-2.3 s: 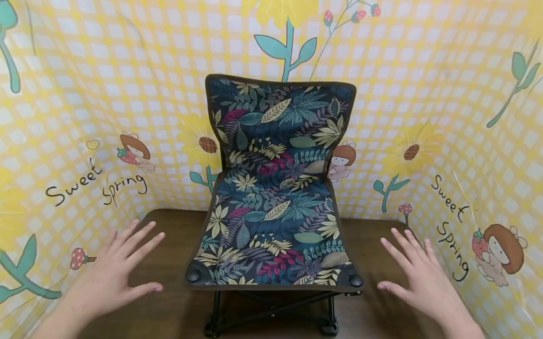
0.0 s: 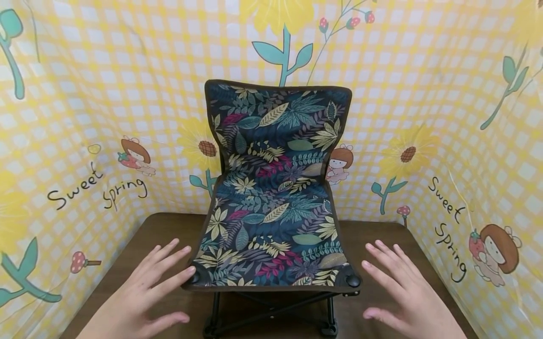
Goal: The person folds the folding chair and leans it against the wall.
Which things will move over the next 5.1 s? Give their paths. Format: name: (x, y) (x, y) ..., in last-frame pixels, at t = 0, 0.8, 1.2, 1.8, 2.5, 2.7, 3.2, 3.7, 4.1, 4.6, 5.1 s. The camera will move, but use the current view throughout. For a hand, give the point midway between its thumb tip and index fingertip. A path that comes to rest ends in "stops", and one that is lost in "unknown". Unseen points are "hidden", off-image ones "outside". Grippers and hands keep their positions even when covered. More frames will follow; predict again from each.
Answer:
left hand: (183, 293) (190, 300) (195, 301) (198, 300) (196, 289) stops
right hand: (354, 286) (340, 294) (334, 293) stops

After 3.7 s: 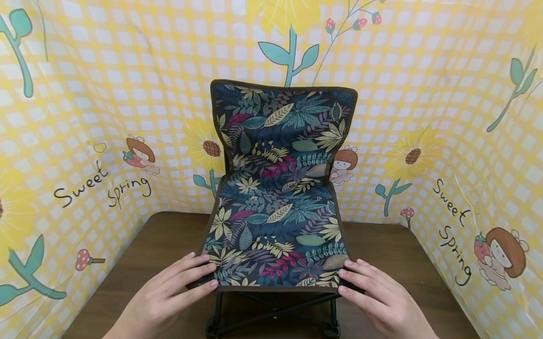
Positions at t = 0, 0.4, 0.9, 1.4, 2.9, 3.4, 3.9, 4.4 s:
left hand: (199, 287) (200, 287) (202, 287) (203, 286) (208, 284) (209, 283) stops
right hand: (338, 293) (339, 293) (339, 294) (338, 292) (331, 285) stops

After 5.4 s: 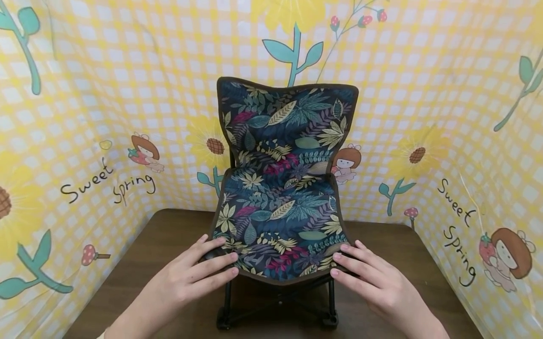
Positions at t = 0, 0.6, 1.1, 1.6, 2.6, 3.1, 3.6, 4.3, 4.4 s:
left hand: (220, 274) (221, 274) (223, 271) (223, 268) (221, 261) (221, 261) (225, 256) stops
right hand: (332, 275) (330, 272) (328, 271) (327, 268) (327, 266) (329, 265) (326, 259) (324, 256) (323, 256)

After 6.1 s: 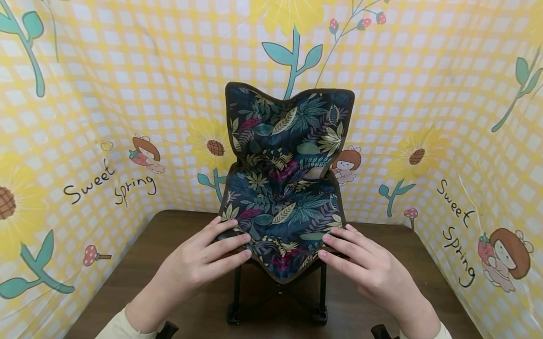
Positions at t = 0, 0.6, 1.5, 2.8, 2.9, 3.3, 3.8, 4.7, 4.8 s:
right hand: (321, 253) (319, 254) (313, 252) (310, 248) stops

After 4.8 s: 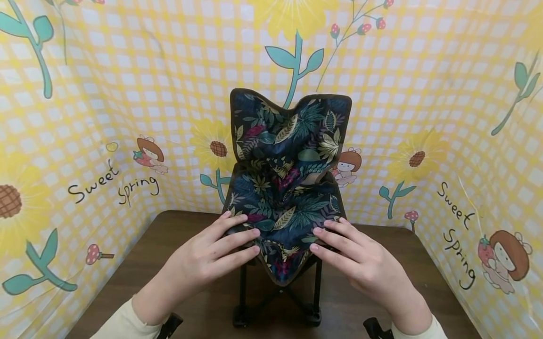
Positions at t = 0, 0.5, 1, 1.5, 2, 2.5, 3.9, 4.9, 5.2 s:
left hand: (242, 247) (244, 245) (244, 243) (246, 244) (248, 243) (250, 241) (255, 239) (260, 237) (261, 236)
right hand: (314, 247) (312, 244) (311, 243) (311, 241) (309, 241) (308, 240) (306, 238) stops

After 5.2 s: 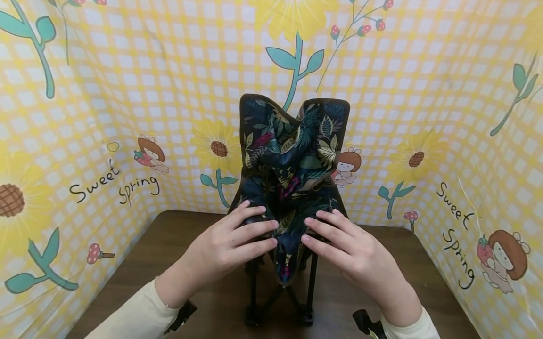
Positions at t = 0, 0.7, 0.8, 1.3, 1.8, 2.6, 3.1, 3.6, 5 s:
right hand: (303, 239) (302, 236) (302, 236) (300, 233) (300, 231) (299, 225) (300, 222) (299, 219) (297, 215)

